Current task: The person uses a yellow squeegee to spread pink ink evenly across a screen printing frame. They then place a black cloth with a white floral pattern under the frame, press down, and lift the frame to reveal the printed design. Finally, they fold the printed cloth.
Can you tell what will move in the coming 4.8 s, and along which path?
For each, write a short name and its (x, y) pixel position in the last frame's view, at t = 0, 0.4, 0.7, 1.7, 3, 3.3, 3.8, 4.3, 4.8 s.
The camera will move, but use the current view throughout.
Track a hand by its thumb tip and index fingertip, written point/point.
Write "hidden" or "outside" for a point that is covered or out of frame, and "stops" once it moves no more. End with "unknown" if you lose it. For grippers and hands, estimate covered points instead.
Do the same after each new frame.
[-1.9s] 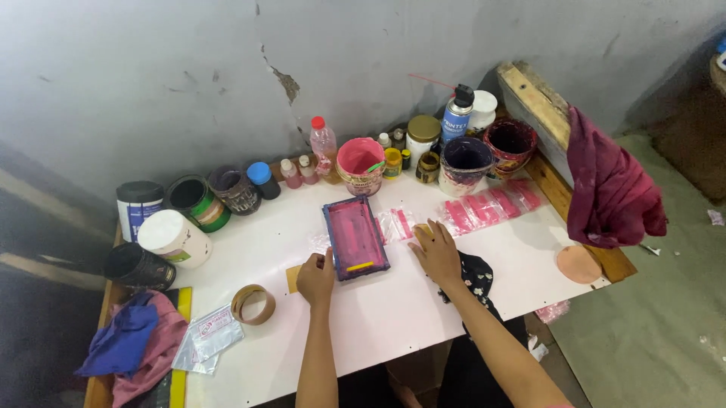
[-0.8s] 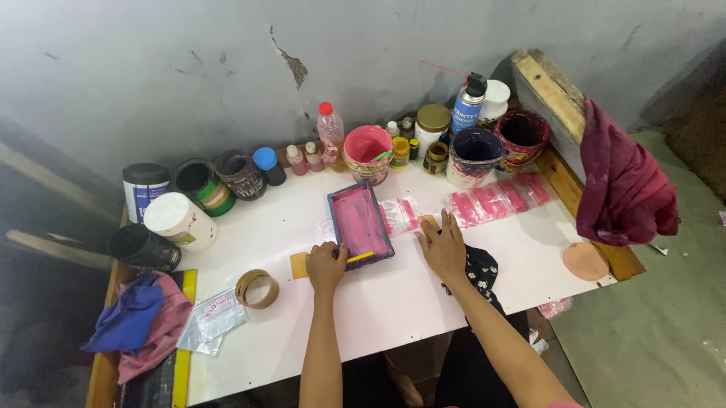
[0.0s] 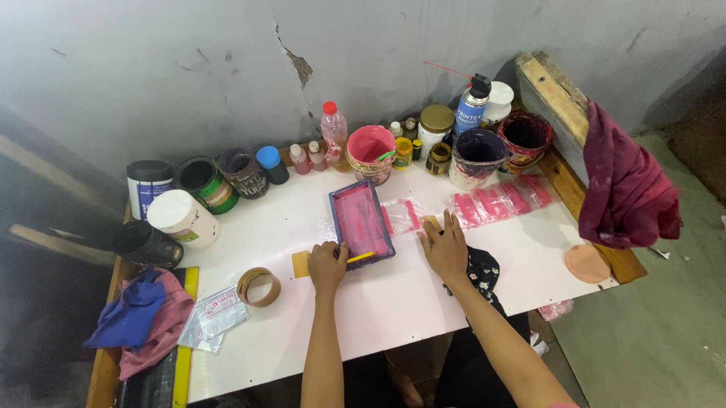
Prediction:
screen printing frame with pink ink: (361, 224) (352, 219) (325, 228) (329, 237) (340, 234) stops
left hand: (345, 244)/(339, 254) (338, 243)/(334, 253) (312, 254)/(309, 265) (313, 260)/(308, 270) (321, 254)/(315, 265) (326, 252)/(319, 260) stops
right hand: (419, 234)/(427, 224) (420, 233)/(428, 222) (428, 229)/(433, 216) (427, 222)/(430, 221) (435, 224)/(440, 214) stops

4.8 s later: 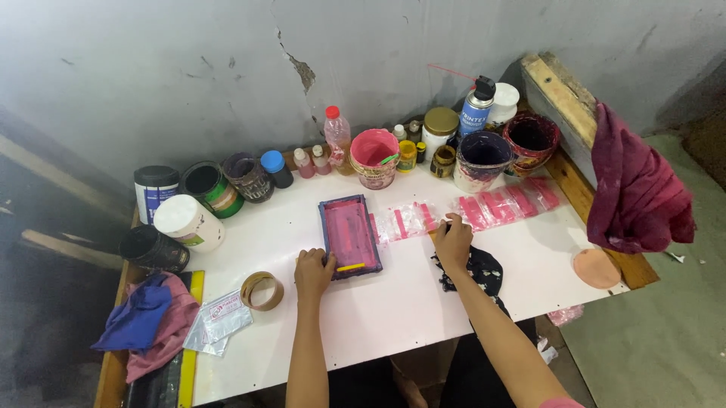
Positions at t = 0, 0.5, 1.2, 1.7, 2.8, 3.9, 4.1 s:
small yellow squeegee: (351, 267) (351, 267) (351, 267) (351, 267) (351, 267) (344, 253) (348, 248)
black cloth with white floral pattern: (484, 273) (484, 273) (459, 280) (458, 280) (456, 281) (429, 265) (429, 265)
left hand: (332, 254)/(325, 263) (330, 264)/(317, 255) (364, 275)/(324, 238) (361, 270)/(323, 238) (366, 270)/(330, 239) stops
right hand: (444, 224)/(448, 218) (448, 223)/(458, 218) (402, 263)/(389, 251) (409, 259)/(397, 248) (400, 258)/(397, 248) (350, 251)/(350, 255) (354, 242)/(354, 245)

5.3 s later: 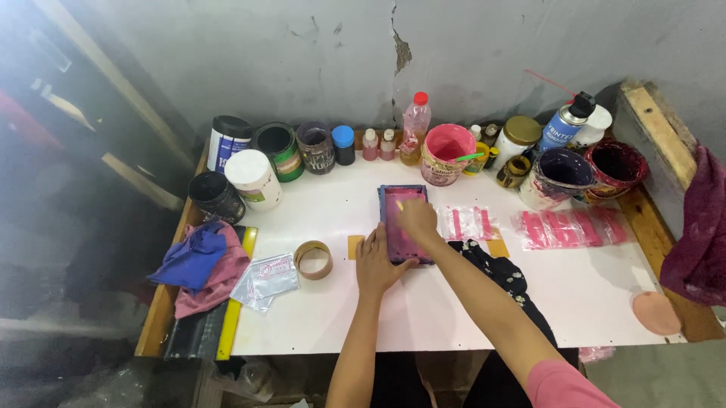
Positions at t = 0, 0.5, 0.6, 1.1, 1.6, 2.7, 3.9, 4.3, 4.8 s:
small yellow squeegee: (400, 206) (401, 203) (397, 207) (397, 210) (401, 247) (407, 239) hidden (402, 219) (411, 215)
left hand: (419, 261)/(382, 223) (418, 261)/(381, 222) (418, 262)/(382, 224) (418, 261)/(382, 224) (417, 260)/(383, 224) (419, 259)/(383, 225) (419, 260)/(383, 223) (421, 261)/(382, 224) (408, 239)/(382, 216)
right hand: (397, 206)/(406, 213) (402, 205)/(407, 210) (398, 209)/(402, 212) (399, 214)/(398, 210) (406, 252)/(402, 246) (412, 247)/(411, 245) (400, 224)/(405, 225) (398, 220)/(407, 225) (406, 221)/(414, 222)

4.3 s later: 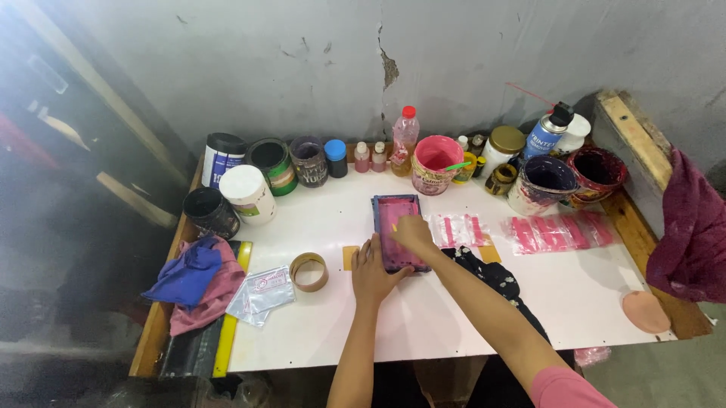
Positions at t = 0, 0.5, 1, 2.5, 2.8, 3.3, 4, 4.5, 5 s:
small yellow squeegee: (395, 229) (403, 225) (406, 222) (392, 248) (409, 251) (406, 235) (394, 208) (390, 220) (393, 258)
left hand: (414, 270)/(375, 235) (401, 248)/(375, 226) (378, 234)/(375, 218) stops
right hand: (391, 231)/(400, 235) (398, 232)/(406, 232) (399, 227)/(409, 229) (395, 247)/(384, 249) (415, 243)/(403, 251) (408, 234)/(399, 238) (396, 207)/(388, 210) (391, 221)/(386, 221) (398, 257)/(394, 262)

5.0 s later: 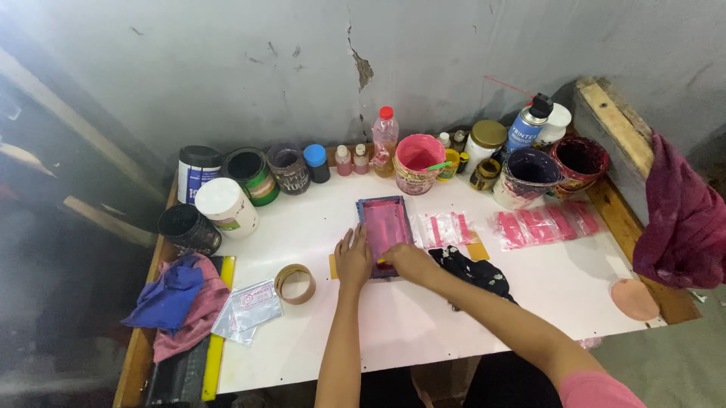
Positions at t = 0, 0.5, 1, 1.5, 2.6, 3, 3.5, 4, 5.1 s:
small yellow squeegee: (383, 262) (384, 212) (388, 251) (391, 229) (376, 204) (381, 230) (387, 253) (384, 217) (377, 231)
right hand: (388, 260)/(384, 266) (389, 211)/(382, 212) (399, 256)/(392, 253) (388, 234)/(395, 234) (383, 208)/(383, 208) (387, 232)/(378, 229) (392, 257)/(386, 256) (390, 219)/(386, 221) (376, 234)/(382, 234)

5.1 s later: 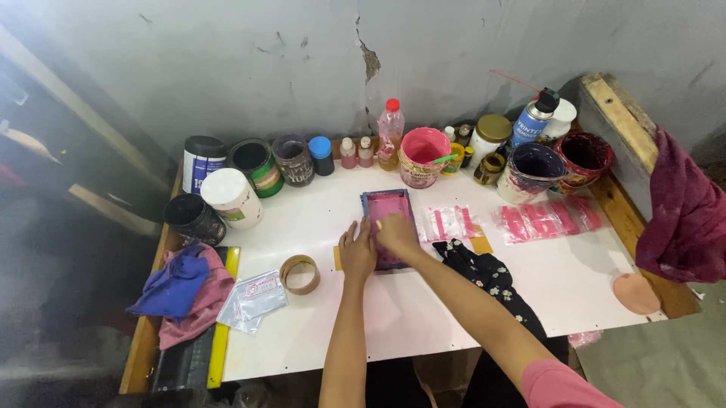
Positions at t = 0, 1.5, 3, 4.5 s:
small yellow squeegee: (379, 224) (385, 246) (394, 248) (386, 221)
right hand: (378, 227)/(384, 227) (388, 249)/(381, 247) (400, 242)/(387, 248) (393, 216)/(378, 222)

